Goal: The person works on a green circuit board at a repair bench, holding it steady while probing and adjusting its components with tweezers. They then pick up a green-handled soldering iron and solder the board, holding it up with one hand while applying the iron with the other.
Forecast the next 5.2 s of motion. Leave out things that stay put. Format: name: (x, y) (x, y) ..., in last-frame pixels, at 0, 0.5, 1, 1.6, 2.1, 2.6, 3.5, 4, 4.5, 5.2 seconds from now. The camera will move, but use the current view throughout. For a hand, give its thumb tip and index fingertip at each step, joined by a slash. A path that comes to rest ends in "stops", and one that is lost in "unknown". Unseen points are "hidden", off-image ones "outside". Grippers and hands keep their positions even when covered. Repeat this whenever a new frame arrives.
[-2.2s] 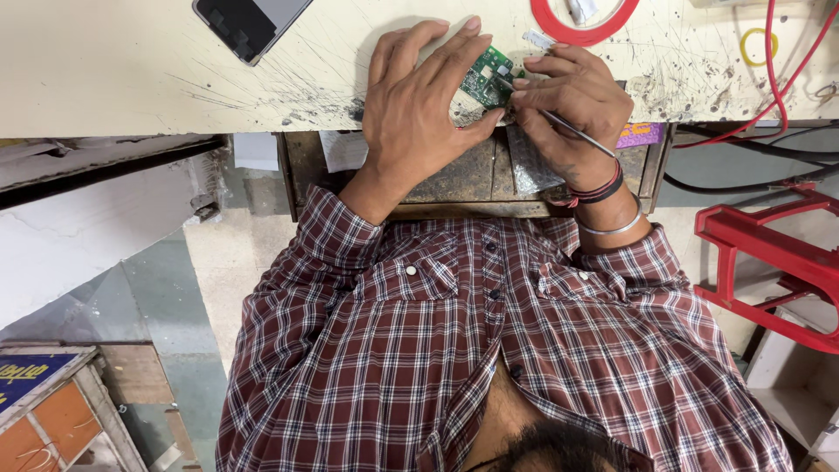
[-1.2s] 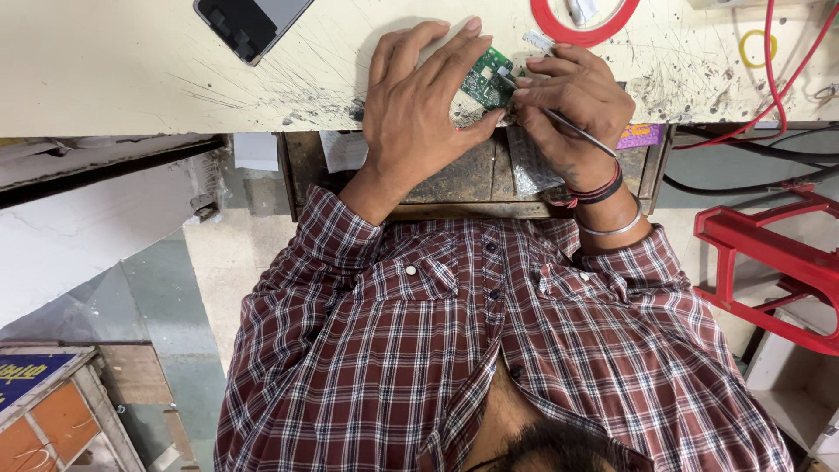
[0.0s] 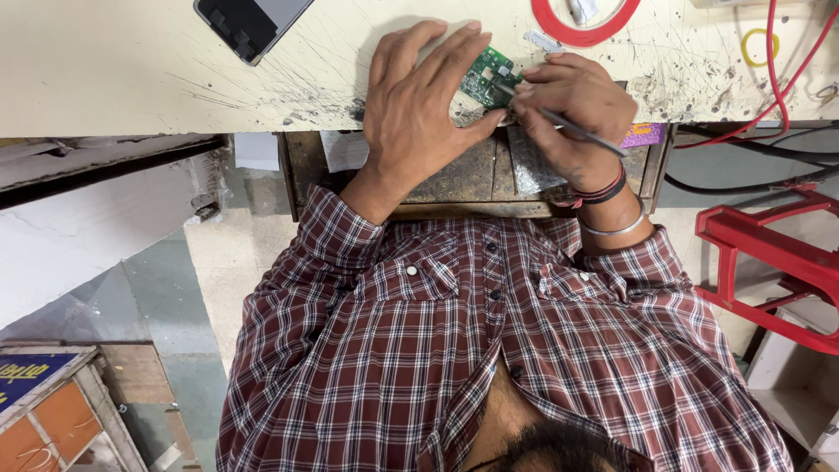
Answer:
green circuit board: (489, 77) (487, 81) (487, 82) (487, 81) (488, 81) (489, 81) (490, 75) (488, 74) (488, 75) (465, 71)
left hand: (499, 113)/(485, 32) (487, 105)/(484, 43) (488, 104)/(483, 52) (487, 105)/(482, 51) (490, 105)/(485, 49) (490, 106)/(484, 49) (492, 97)/(478, 44) (493, 97)/(480, 45) (489, 98)/(479, 45) (497, 98)/(465, 24)
right hand: (519, 106)/(526, 102) (523, 102)/(541, 86) (516, 94)/(525, 91) (517, 93)/(523, 91) (516, 91)/(525, 93) (515, 94)/(524, 90) (516, 84)/(527, 80) stops

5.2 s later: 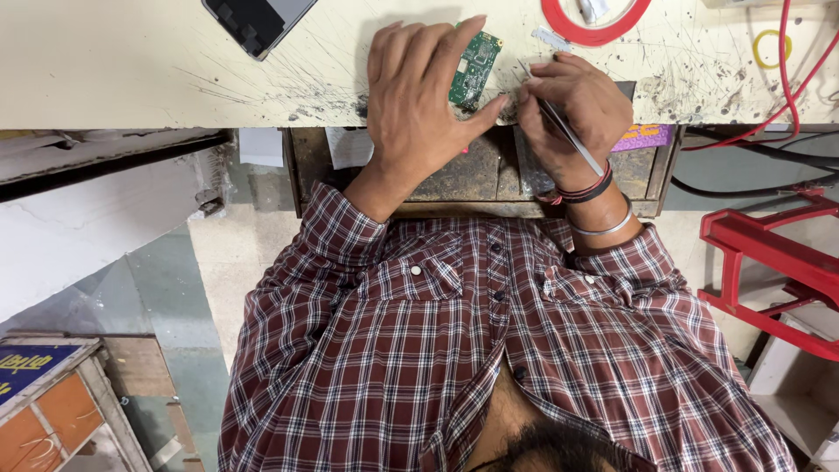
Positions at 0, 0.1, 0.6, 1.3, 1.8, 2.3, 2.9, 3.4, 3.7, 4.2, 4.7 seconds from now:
green circuit board: (472, 69) (471, 71) (487, 79) (490, 75) (490, 75) (491, 74) (495, 67) (504, 58) stops
metal tweezers: (561, 122) (559, 121) (556, 111) (544, 119) (541, 119) (545, 118) (557, 109) (559, 120) (555, 121) stops
left hand: (503, 97)/(474, 22) (496, 96)/(471, 26) (492, 116)/(479, 24) (491, 113)/(485, 25) (494, 114)/(485, 27) (492, 114)/(486, 25) (497, 101)/(478, 16) stops
right hand: (522, 84)/(533, 84) (518, 86)/(530, 88) (519, 76)/(527, 77) (506, 85)/(515, 89) (505, 84)/(514, 90) (507, 87)/(519, 91) (517, 69)/(528, 69) (521, 86)/(530, 88) (512, 86)/(520, 88) (512, 83)/(522, 83) (512, 83)/(524, 81)

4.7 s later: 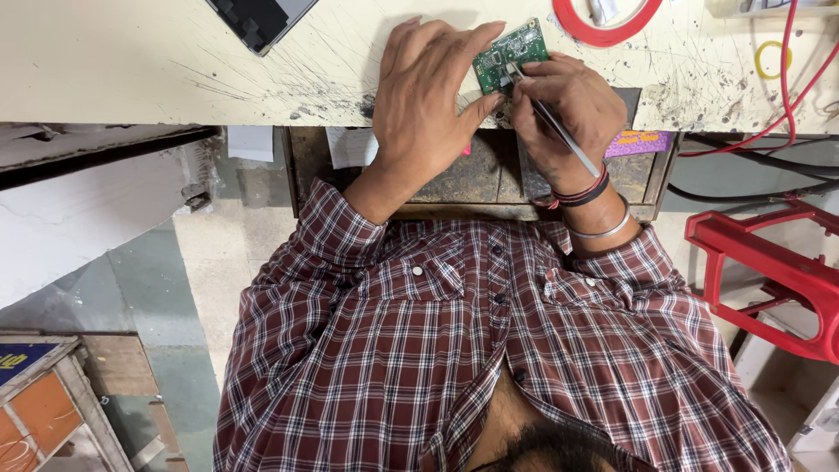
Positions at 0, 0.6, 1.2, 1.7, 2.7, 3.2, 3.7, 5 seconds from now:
metal tweezers: (556, 125) (555, 125) (570, 118) (561, 104) (559, 111) stops
right hand: (516, 85)/(528, 84) (516, 85)/(528, 84) (530, 70)/(547, 73) (518, 73)/(534, 62) (514, 89)/(522, 74) stops

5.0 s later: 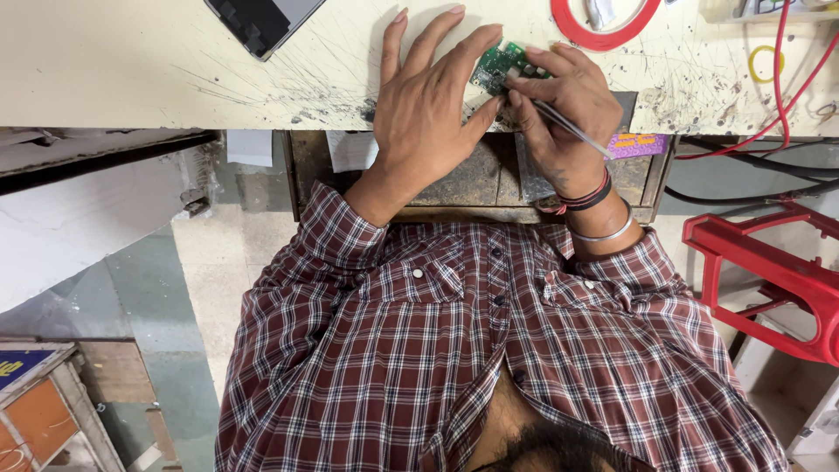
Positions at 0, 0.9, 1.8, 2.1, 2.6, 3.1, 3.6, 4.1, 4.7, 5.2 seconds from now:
metal tweezers: (560, 119) (563, 114) (560, 116) (560, 123) (552, 130) (544, 134) (530, 136) (550, 131) (543, 131) (532, 128)
left hand: (497, 98)/(492, 26) (495, 96)/(491, 31) (493, 97)/(491, 31) (493, 94)/(497, 31) (491, 93)/(497, 34) (494, 91)/(498, 37) (490, 93)/(497, 37) (494, 94)/(497, 38) stops
right hand: (513, 89)/(518, 80) (518, 89)/(526, 79) (515, 91)/(521, 81) (512, 90)/(519, 84) (512, 97)/(514, 90) (512, 99)/(508, 89) (503, 100)/(503, 90) (512, 93)/(517, 89) (512, 97)/(512, 90) (517, 91)/(511, 79)

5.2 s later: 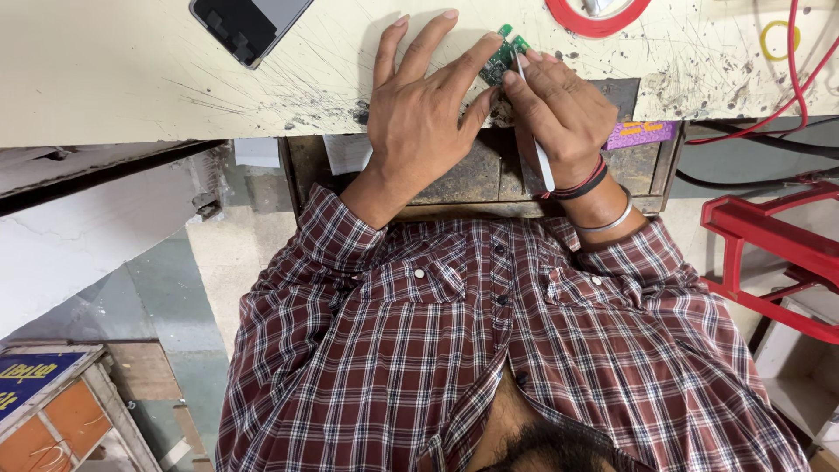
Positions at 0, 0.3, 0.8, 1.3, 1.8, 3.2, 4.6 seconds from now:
metal tweezers: (532, 121) (545, 129) (538, 129) (540, 129) (533, 134) (544, 131) (534, 139)
right hand: (515, 83)/(508, 71) (512, 95)/(511, 93) (510, 93)/(509, 89) stops

